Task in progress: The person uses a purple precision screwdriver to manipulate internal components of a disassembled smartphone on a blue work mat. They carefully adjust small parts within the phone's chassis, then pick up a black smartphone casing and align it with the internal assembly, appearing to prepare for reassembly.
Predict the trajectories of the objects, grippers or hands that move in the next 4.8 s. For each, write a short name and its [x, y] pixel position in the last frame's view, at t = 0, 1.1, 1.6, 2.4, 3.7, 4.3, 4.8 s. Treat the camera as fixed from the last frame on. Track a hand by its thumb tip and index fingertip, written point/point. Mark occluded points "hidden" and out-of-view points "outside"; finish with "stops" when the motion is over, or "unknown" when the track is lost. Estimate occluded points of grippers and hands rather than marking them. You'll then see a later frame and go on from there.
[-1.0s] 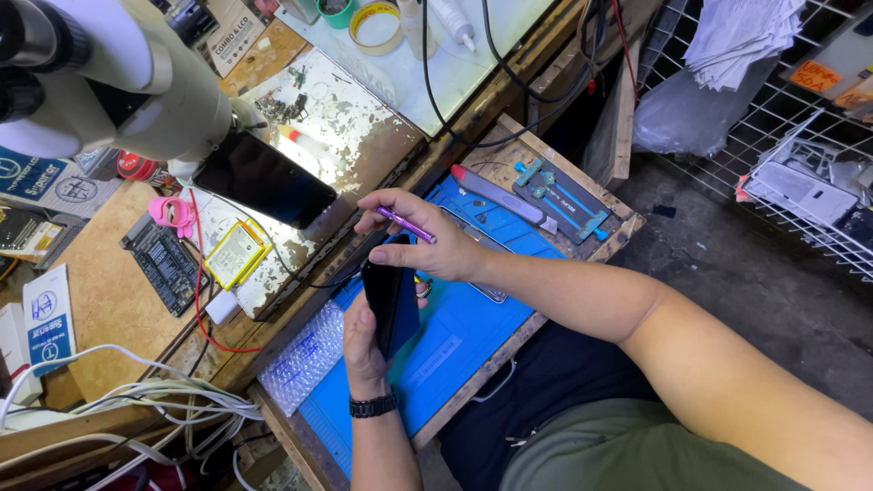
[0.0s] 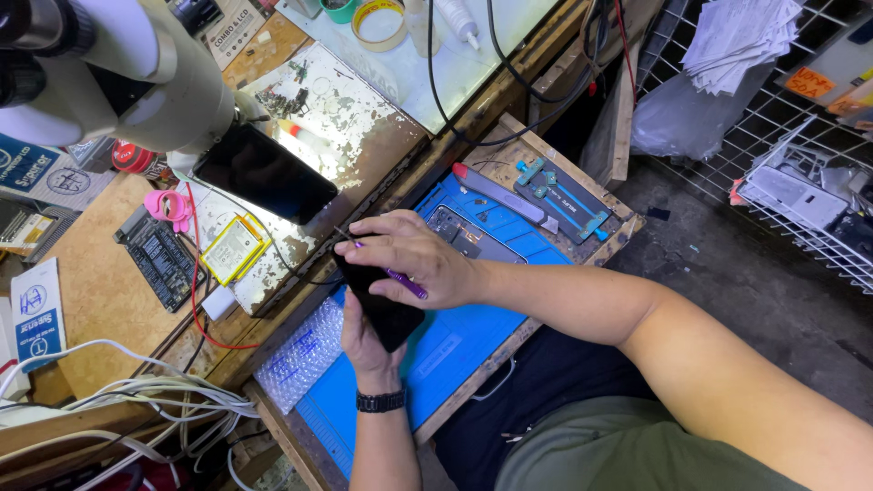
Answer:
black smartphone screen assembly: [381, 300] [323, 298] [308, 302] [307, 300] [372, 299] [299, 302] [296, 299]
purple precision screwdriver: [396, 276] [407, 285] [395, 339] [401, 323] [421, 216] [388, 238] [390, 252]
left hand: [343, 294]/[363, 255] [284, 321]/[311, 264] [291, 329]/[290, 285] [279, 328]/[302, 268] [333, 310]/[372, 267] [262, 328]/[288, 270] [258, 326]/[284, 268]
right hand: [370, 290]/[347, 253] [382, 294]/[361, 286] [376, 353]/[353, 340] [374, 336]/[359, 319] [393, 230]/[385, 186] [395, 232]/[378, 229] [408, 237]/[407, 239]

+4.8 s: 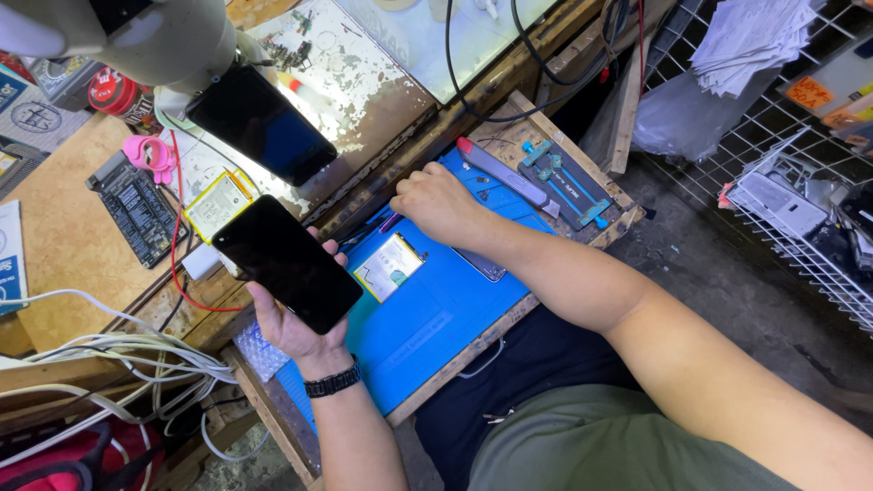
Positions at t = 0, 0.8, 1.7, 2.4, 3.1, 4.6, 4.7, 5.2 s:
black smartphone screen assembly: [286, 263] [301, 261] [323, 256] [324, 265] [336, 268] [341, 267] stops
left hand: [245, 288]/[275, 230] [259, 281]/[292, 228] [278, 268]/[320, 222] [286, 279]/[321, 222] [294, 273]/[333, 229] [290, 265]/[342, 223] [299, 262]/[349, 223] [303, 261]/[346, 227]
right hand: [406, 211]/[405, 213] [394, 229]/[393, 231] [368, 223]/[352, 204] [369, 240]/[354, 224] [378, 240]/[336, 215] [374, 230]/[365, 212] [380, 230]/[356, 202] [385, 239]/[350, 210]

